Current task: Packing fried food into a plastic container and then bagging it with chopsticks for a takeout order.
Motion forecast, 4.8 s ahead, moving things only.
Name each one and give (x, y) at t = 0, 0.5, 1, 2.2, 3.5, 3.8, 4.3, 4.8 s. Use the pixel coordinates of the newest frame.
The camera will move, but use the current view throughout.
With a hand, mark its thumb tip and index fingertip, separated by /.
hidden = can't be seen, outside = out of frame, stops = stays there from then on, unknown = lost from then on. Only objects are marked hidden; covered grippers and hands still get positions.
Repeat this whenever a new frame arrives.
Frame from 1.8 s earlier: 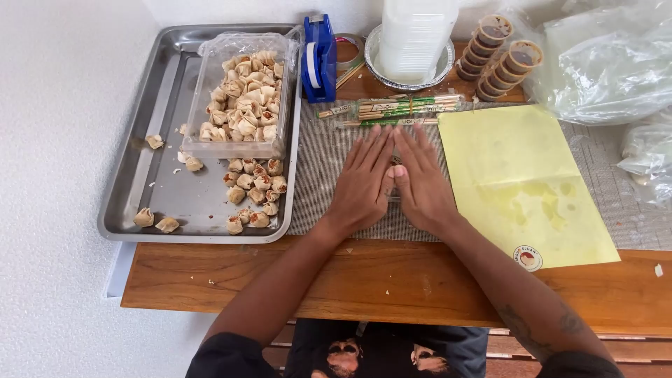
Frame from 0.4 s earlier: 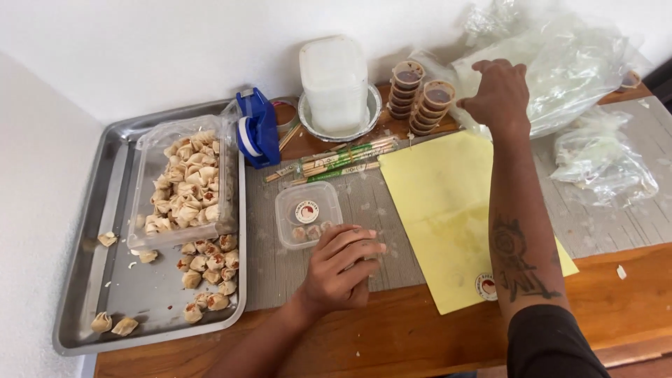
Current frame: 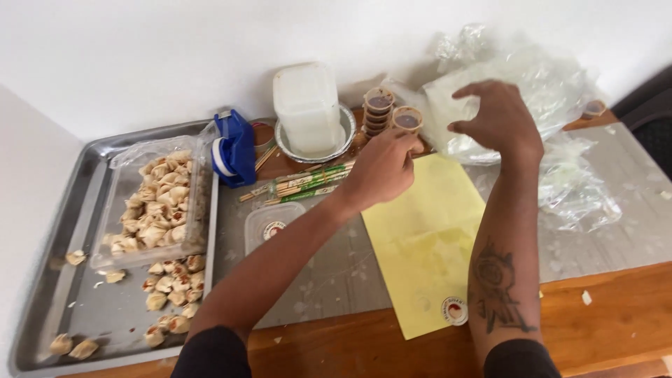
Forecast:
pile of clear plastic bags: (514, 94) (514, 94) (509, 101) (508, 105) (498, 97) (501, 97) (506, 85) (502, 94)
left hand: (402, 155)/(417, 155) (454, 92)/(448, 88) (455, 108)/(476, 93) (476, 62)/(503, 95) (506, 129)/(485, 76) (503, 110)/(482, 78) (454, 52)/(457, 77) (452, 67)/(468, 61)
right hand: (450, 129)/(454, 97) (445, 117)/(474, 74) (482, 88)/(476, 89) (512, 70)/(541, 65) (504, 66)/(518, 78) (562, 59)/(543, 53) (483, 123)/(489, 121) (531, 58)/(516, 64)

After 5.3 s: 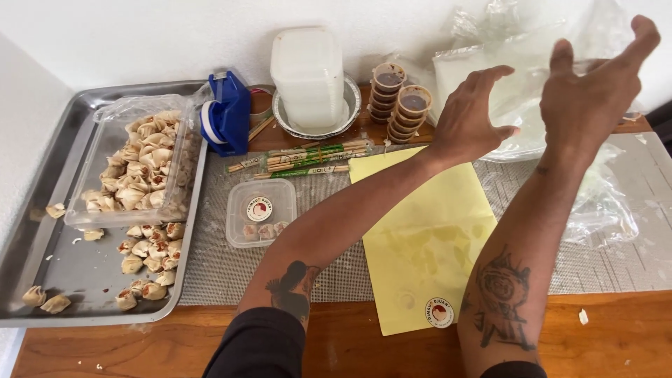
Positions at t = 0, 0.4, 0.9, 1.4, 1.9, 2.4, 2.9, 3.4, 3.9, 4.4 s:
clear plastic carrier bag: hidden hidden hidden hidden hidden hidden hidden (528, 76) (530, 68) (546, 27)
pile of clear plastic bags: (525, 89) (515, 93) (524, 99) (530, 96) (529, 96) (523, 104) (527, 106) (533, 108) (536, 100) (540, 101)
left hand: (515, 132)/(511, 71) (510, 158)/(505, 122) (502, 146)/(513, 119) (467, 115)/(472, 47) (467, 122)/(495, 95) (455, 76)/(480, 61) (460, 79)/(476, 71) (502, 49)/(504, 60) (500, 43)/(510, 55) (555, 7)/outside
right hand: (564, 46)/(632, 21) (535, 54)/(565, 32) (486, 63)/(483, 56) (507, 72)/(501, 67) (542, 106)/(510, 58) (524, 90)/(525, 118) (515, 90)/(523, 81) (492, 93)/(506, 65) (483, 82)/(498, 57) (476, 101)/(504, 112)

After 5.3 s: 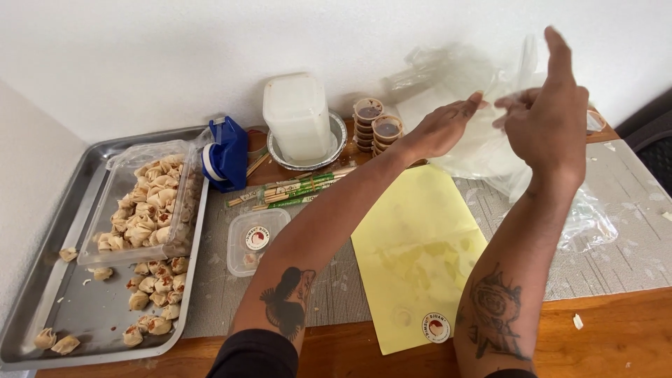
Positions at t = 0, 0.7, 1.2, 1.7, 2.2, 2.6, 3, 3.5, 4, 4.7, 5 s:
clear plastic carrier bag: (494, 110) (547, 89) (531, 61) (468, 70) (355, 137) (297, 179) (268, 210) (279, 236) (286, 232) stops
left hand: (479, 93)/(489, 107) (463, 68)/(471, 81) (445, 45)/(454, 12) (367, 80)/(378, 18) (279, 145)/(282, 103) (241, 196)/(224, 165) (212, 212)/(218, 190) (220, 250)/(213, 214) stops
right hand: (523, 107)/(548, 30) (659, 20)/outside (621, 39)/outside (552, 74)/(616, 19) (442, 102)/(471, 58) (384, 142)/(388, 93) (312, 150)/(331, 103) (265, 312)/(262, 288) (279, 298)/(270, 280) (284, 294)/(275, 280) (283, 294)/(275, 281)

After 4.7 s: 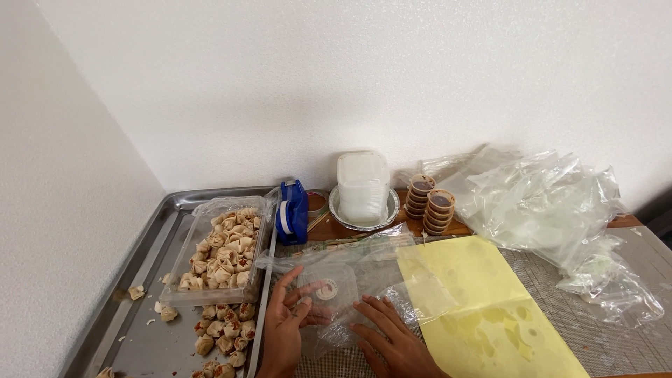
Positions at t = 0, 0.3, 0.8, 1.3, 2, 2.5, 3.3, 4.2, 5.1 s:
clear plastic carrier bag: (362, 279) (363, 279) (356, 285) (363, 277) (382, 281) (382, 280) (363, 239) (363, 270) (362, 247)
left hand: (307, 293)/(301, 266) (307, 294)/(297, 264) (343, 313)/(304, 266) (365, 353)/(347, 286) (349, 342)/(347, 320) (353, 315)/(346, 311) (321, 283)/(324, 254) (309, 296)/(319, 272) (319, 263)/(326, 235)
right hand: (358, 344)/(351, 328) (357, 343)/(351, 329) (355, 344)/(366, 326) (357, 343)/(386, 293) (404, 318)/(399, 286) (379, 309)/(383, 301) (410, 288)/(389, 262) (397, 270)/(397, 270) (398, 253)/(395, 242)

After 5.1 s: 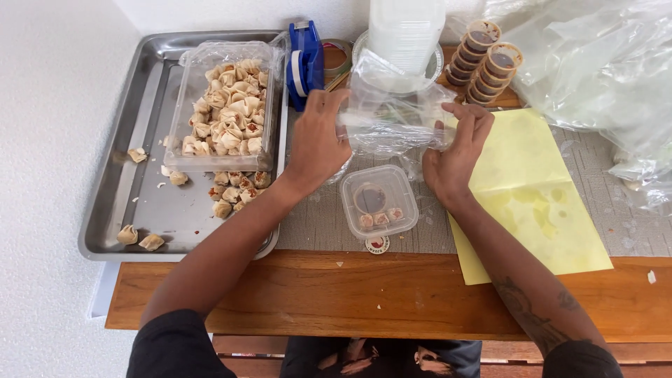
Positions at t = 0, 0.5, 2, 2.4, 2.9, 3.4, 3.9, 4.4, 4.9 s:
clear plastic carrier bag: (395, 113) (402, 122) (388, 132) (389, 128) (388, 125) (384, 124) stops
left hand: (339, 132)/(351, 96) (348, 126)/(357, 119) (341, 130)/(348, 102) (334, 121)/(345, 99) (337, 120)/(336, 95) (350, 132)/(339, 111) (350, 132)/(339, 113) (331, 133)/(329, 110) (338, 135)/(336, 114)
right hand: (438, 123)/(439, 108) (441, 122)/(443, 123) (423, 112)/(434, 127) (432, 108)/(441, 124) (439, 115)/(452, 107) (404, 136)/(447, 80) (402, 134)/(437, 90) (417, 126)/(445, 95) (418, 134)/(435, 85)

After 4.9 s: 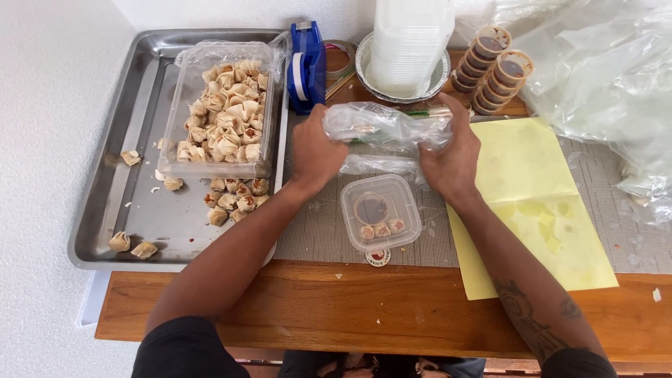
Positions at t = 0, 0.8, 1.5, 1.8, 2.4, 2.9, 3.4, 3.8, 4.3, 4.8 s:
clear plastic carrier bag: (385, 134) (396, 138) (392, 145) (404, 152) (394, 158) (400, 147) (385, 149) (383, 148) (385, 157) (384, 139)
left hand: (341, 143)/(338, 121) (337, 144)/(343, 127) (349, 156)/(361, 74) (376, 150)/(369, 154) (354, 163)/(368, 158) (362, 151)/(379, 129) (368, 155)/(375, 159) (378, 172)/(375, 168) (365, 198)/(369, 163) (378, 179)/(367, 174)
right hand: (423, 143)/(443, 94) (435, 128)/(448, 110) (431, 157)/(437, 111) (430, 160)/(429, 120) (431, 155)/(420, 136) (432, 153)/(426, 102) (400, 161)/(394, 154) (386, 171)/(390, 168) (408, 188)/(397, 149) (396, 169)/(392, 159)

